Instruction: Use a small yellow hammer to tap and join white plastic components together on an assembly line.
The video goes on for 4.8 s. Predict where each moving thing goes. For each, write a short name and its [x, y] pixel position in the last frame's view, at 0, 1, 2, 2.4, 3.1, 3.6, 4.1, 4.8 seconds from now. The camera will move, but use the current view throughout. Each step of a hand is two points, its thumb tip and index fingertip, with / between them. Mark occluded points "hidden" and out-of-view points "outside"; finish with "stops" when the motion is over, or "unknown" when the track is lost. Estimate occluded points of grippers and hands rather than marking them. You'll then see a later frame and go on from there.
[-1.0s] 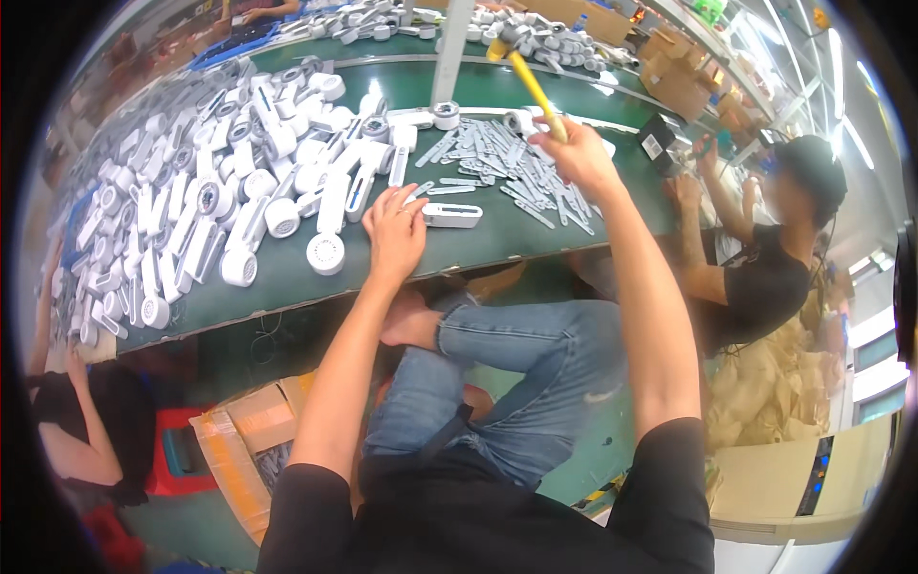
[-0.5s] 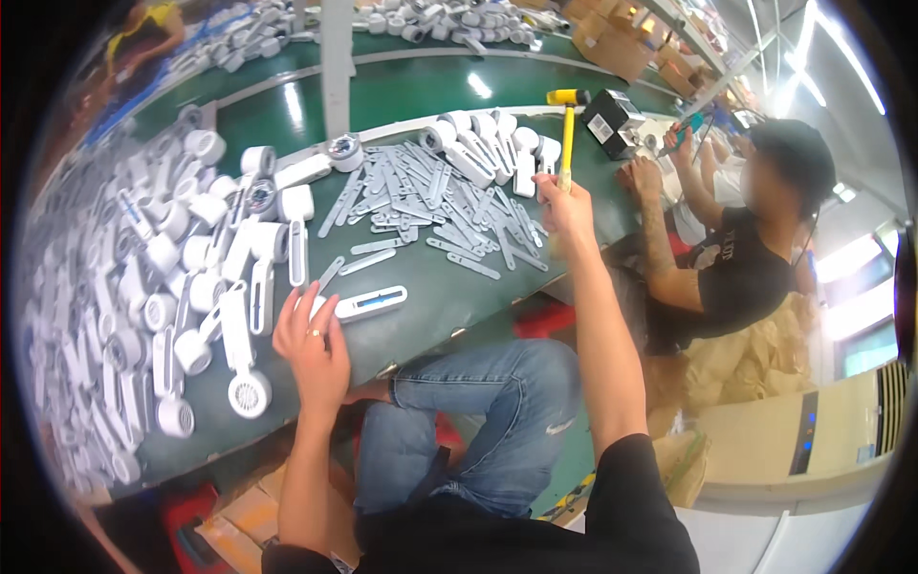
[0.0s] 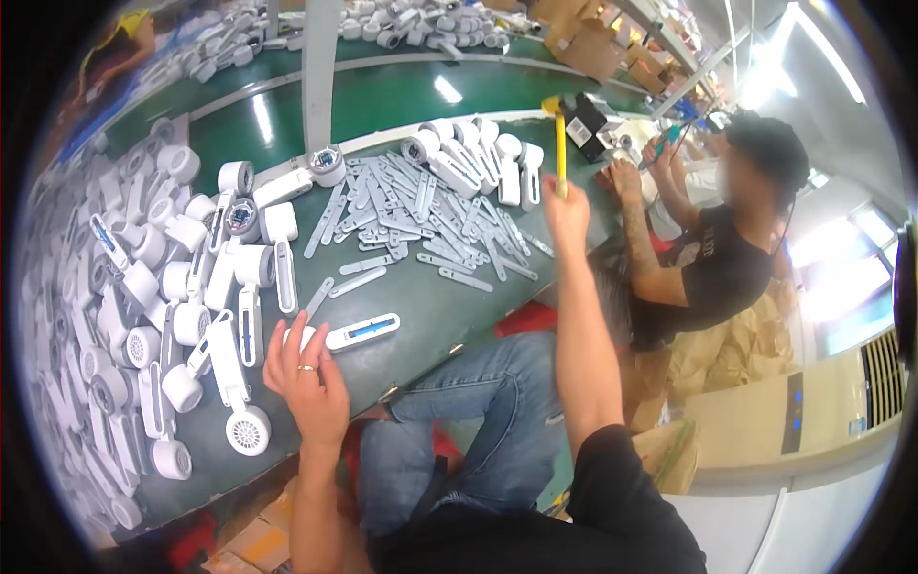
small yellow hammer: [559, 141] [469, 238] [362, 281] [359, 280] [431, 292] [443, 349] [437, 346] [465, 346]
white handheld fan: [349, 336] [345, 337] [352, 344] [358, 342] [356, 340] [362, 340] [363, 339] [383, 331]
left hand: [322, 353]/[323, 326] [311, 360]/[316, 335] [350, 359]/[341, 338] [352, 357]/[347, 346] [344, 354]/[363, 336] [350, 352]/[365, 336] [352, 352]/[367, 335] [355, 369]/[359, 344]
right hand: [549, 181]/[548, 183] [479, 290]/[486, 282] [390, 336]/[386, 330] [386, 336]/[389, 327] [455, 357]/[441, 325] [474, 411]/[464, 366] [468, 405]/[458, 361] [502, 412]/[491, 370]

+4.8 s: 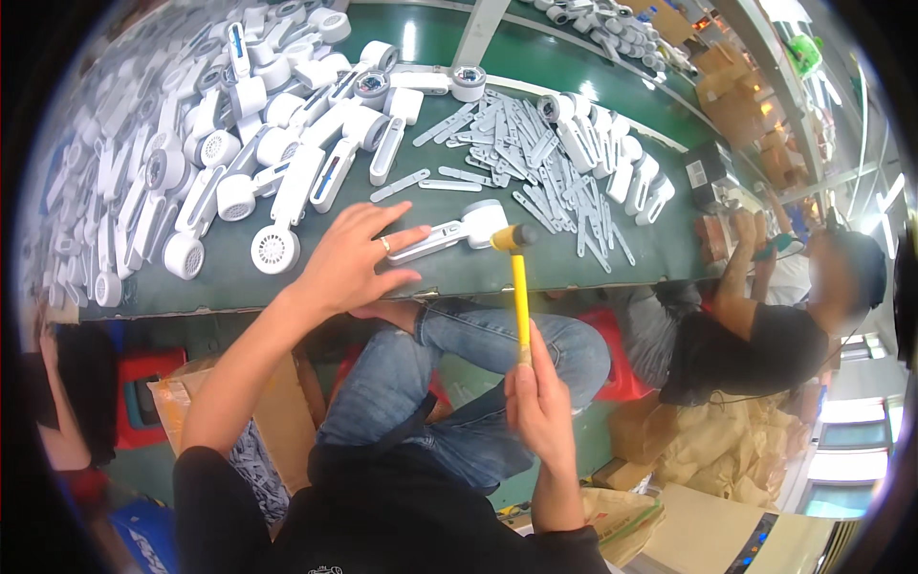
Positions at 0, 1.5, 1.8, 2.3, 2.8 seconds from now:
small yellow hammer: [519, 287] [649, 182] [718, 197] [552, 190] [523, 197]
white handheld fan: [452, 234] [444, 237] [458, 234] [289, 289] [53, 329]
white handheld fan: [656, 199] [655, 190] [680, 185] [476, 225] [459, 227]
left hand: [407, 257]/[425, 235] [395, 266]/[412, 239] [401, 263]/[420, 237] [245, 340]/[235, 305] [64, 347]/[57, 352]
right hand: [522, 367]/[531, 323] [647, 213]/[642, 228] [678, 224]/[672, 231] [528, 248]/[529, 231] [507, 252]/[506, 234]

